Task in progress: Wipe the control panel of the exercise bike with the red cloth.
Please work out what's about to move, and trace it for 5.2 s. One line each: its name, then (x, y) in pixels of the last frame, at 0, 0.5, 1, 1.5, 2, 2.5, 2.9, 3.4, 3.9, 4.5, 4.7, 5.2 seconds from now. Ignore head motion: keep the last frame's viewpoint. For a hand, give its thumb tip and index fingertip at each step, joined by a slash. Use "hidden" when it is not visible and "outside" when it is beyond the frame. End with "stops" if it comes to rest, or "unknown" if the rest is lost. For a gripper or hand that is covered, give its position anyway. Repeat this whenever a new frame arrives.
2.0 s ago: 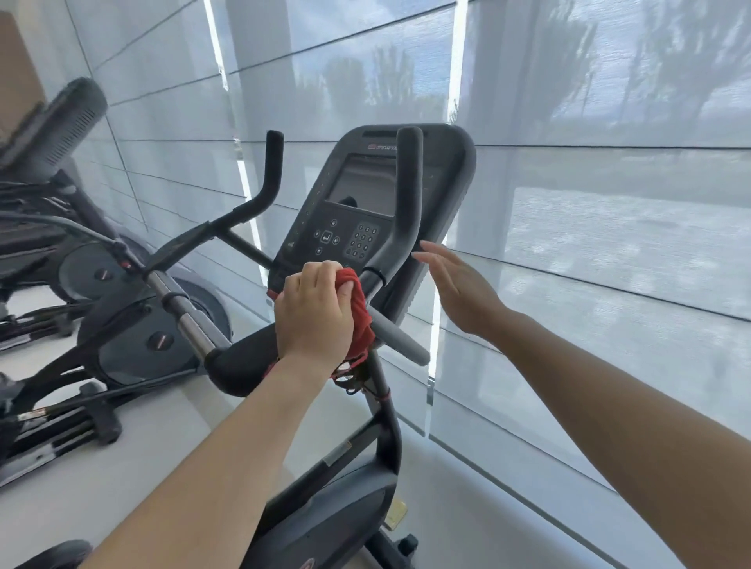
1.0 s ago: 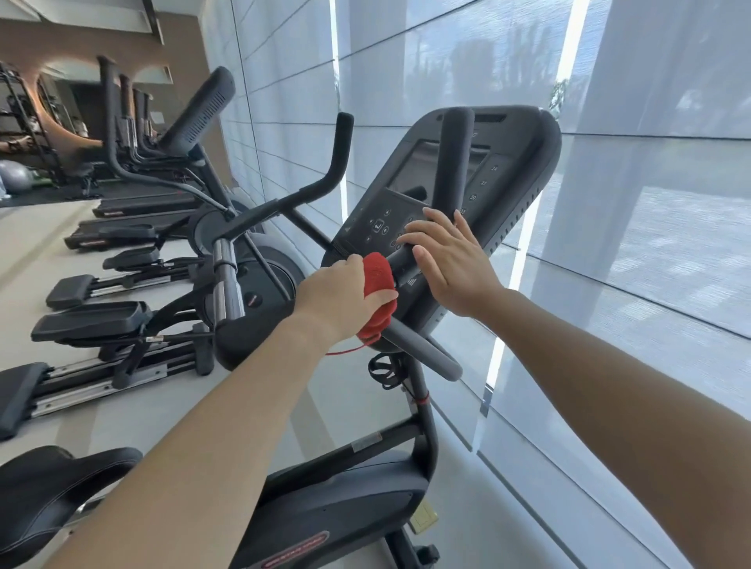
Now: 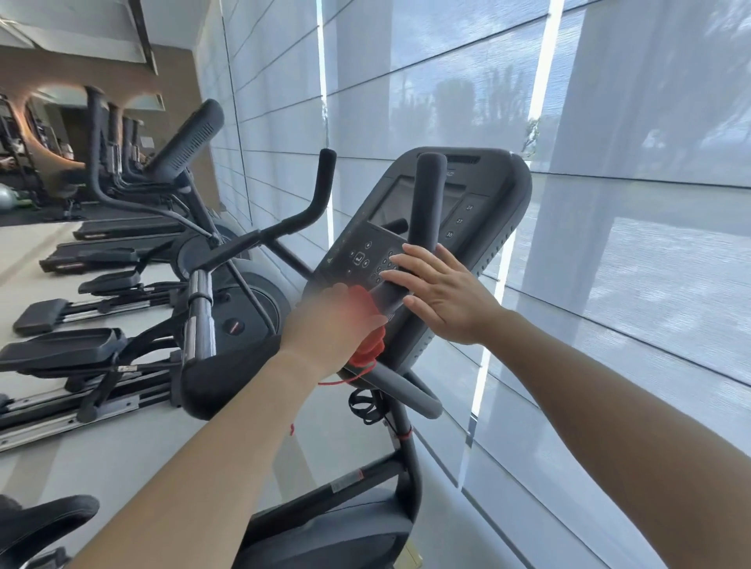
red cloth: (365, 325) (373, 311) (395, 297) (338, 326) (349, 329) (367, 299) (413, 275) (412, 283) (395, 296) (414, 282) (411, 283) (405, 288)
left hand: (384, 314)/(342, 300) (375, 274)/(342, 285) (395, 263)/(371, 272) (332, 305)/(315, 301) (345, 294)/(330, 304) (361, 261)/(344, 273) (424, 262)/(386, 257) (435, 273)/(379, 257) (414, 292)/(368, 269) (427, 263)/(387, 270) (426, 260)/(385, 270) (417, 279)/(389, 255)
right hand: (405, 292)/(383, 270) (405, 222)/(393, 217) (402, 221)/(409, 231) (404, 223)/(414, 227) (396, 227)/(406, 242) (406, 222)/(406, 224) (413, 183)/(411, 186) (416, 179)/(410, 186) stops

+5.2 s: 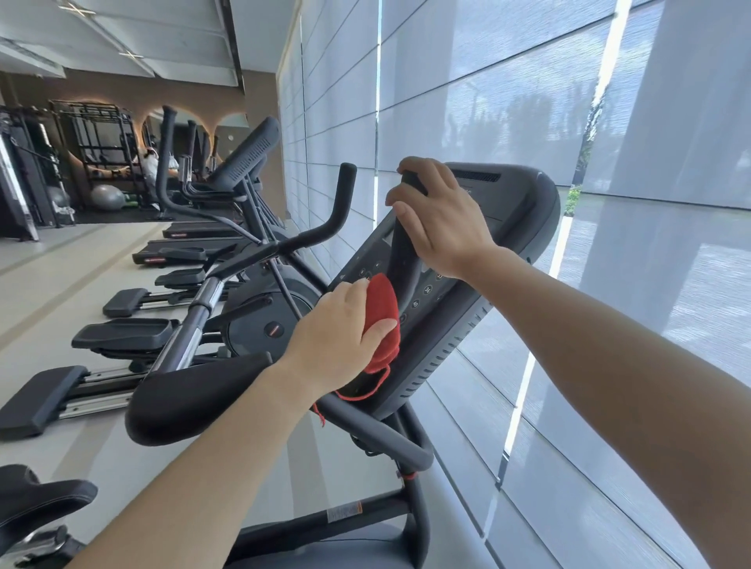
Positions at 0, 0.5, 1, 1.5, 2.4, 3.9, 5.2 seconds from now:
red cloth: (380, 321) (389, 234) (400, 301) (323, 347) (322, 331) (395, 257) (350, 282)
left hand: (391, 314)/(368, 282) (389, 211)/(366, 198) (404, 304)/(375, 252) (279, 316)/(290, 313) (267, 329)/(283, 347) (365, 196)/(422, 164) (372, 206)/(390, 166)
right hand: (399, 199)/(394, 202) (464, 195)/(451, 167) (470, 261)/(469, 239) (319, 309)/(321, 294) (308, 316)/(330, 321) (399, 235)/(423, 195) (350, 267)/(371, 231)

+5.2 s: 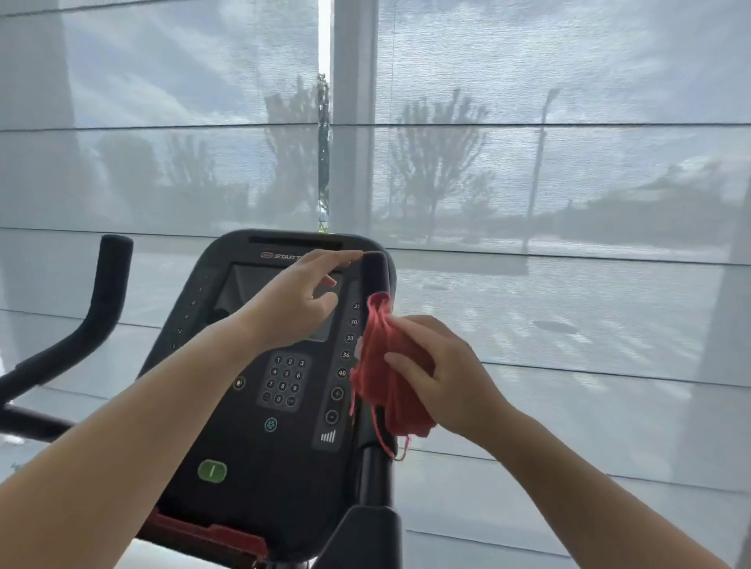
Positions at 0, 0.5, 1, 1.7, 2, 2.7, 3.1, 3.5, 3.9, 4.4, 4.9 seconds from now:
red cloth: (387, 370) (404, 401) (332, 247) (370, 312) (379, 306) (378, 375) (360, 337) (395, 289) (383, 299) (368, 302) (379, 354)
left hand: (332, 291)/(366, 252) (421, 390)/(415, 347) (312, 228)/(308, 224) (367, 300)/(357, 277) (374, 278)/(366, 268) (381, 354)/(370, 337) (365, 317)/(348, 285) (407, 289)/(409, 242) (361, 284)/(365, 204) (340, 245)/(342, 227) (344, 222)/(375, 233)
right hand: (384, 355)/(381, 315) (412, 370)/(416, 317) (424, 323)/(421, 293) (421, 306)/(418, 282) (408, 267)/(392, 250) (415, 239)/(367, 247) (445, 250)/(398, 254) (504, 268)/(451, 274) (416, 285)/(419, 245) (381, 287)/(380, 261) (382, 311)/(366, 313)

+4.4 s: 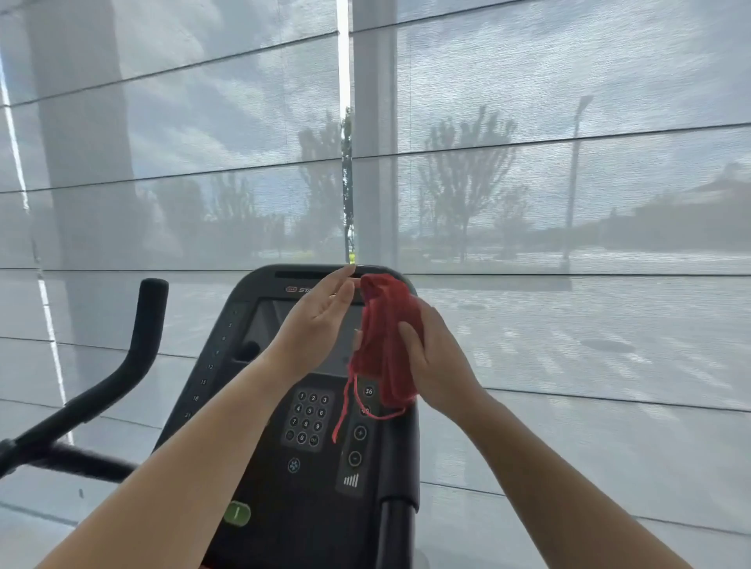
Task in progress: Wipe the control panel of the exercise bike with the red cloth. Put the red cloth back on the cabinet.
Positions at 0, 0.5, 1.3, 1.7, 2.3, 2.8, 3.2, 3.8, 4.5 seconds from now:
red cloth: (387, 338) (399, 394) (400, 383) (406, 434) (416, 459) (409, 501) outside hidden hidden
left hand: (354, 282)/(358, 263) (358, 260)/(392, 267) (349, 285)/(376, 267) (374, 350)/(388, 325) (393, 394)/(395, 360) (373, 438)/(375, 399) (522, 560)/(517, 503) unknown
right hand: (400, 323)/(398, 295) (400, 348)/(385, 349) (405, 331)/(395, 357) (403, 409)/(386, 388) (403, 433)/(400, 403) (416, 504)/(396, 447) outside/(568, 567) unknown

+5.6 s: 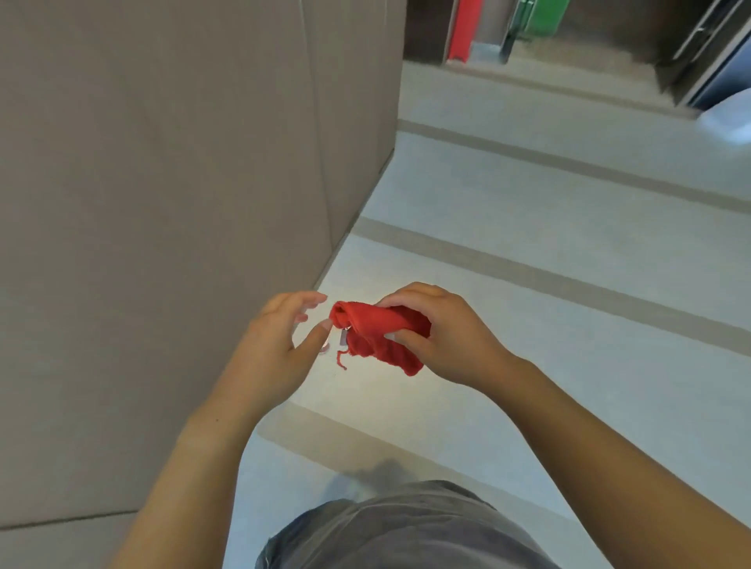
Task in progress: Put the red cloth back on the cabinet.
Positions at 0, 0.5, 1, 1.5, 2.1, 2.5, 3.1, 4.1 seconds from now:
red cloth: (379, 334) (483, 211) (566, 109) (655, 63) (684, 28) outside outside outside
left hand: (327, 318)/(329, 293) (451, 194)/(452, 186) (544, 86)/(547, 85) (636, 48)/(637, 47) (663, 22)/(664, 23) outside outside outside
right hand: (383, 332)/(373, 308) (490, 207)/(484, 192) (573, 108)/(573, 95) (660, 63)/(661, 52) (685, 28)/(686, 20) outside outside outside

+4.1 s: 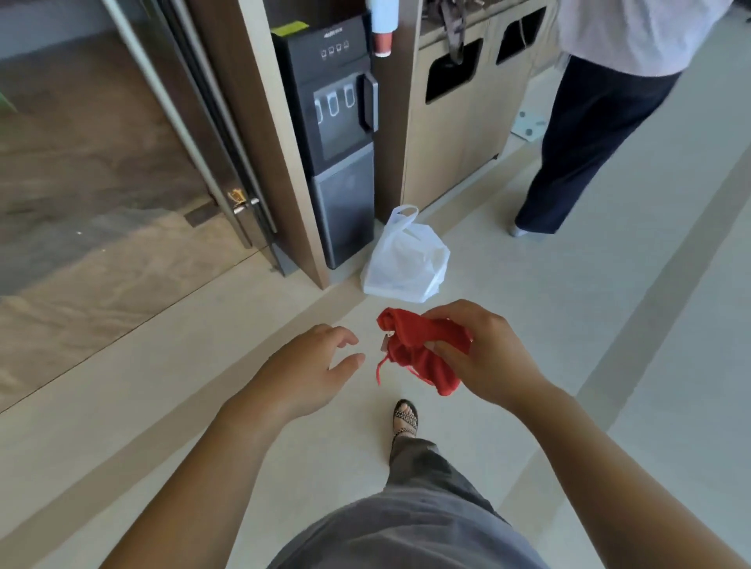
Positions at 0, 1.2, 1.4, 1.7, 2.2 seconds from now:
red cloth: (422, 346) outside outside outside outside
left hand: (364, 349)/(362, 335) outside outside outside outside
right hand: (432, 344)/(421, 321) outside outside outside outside

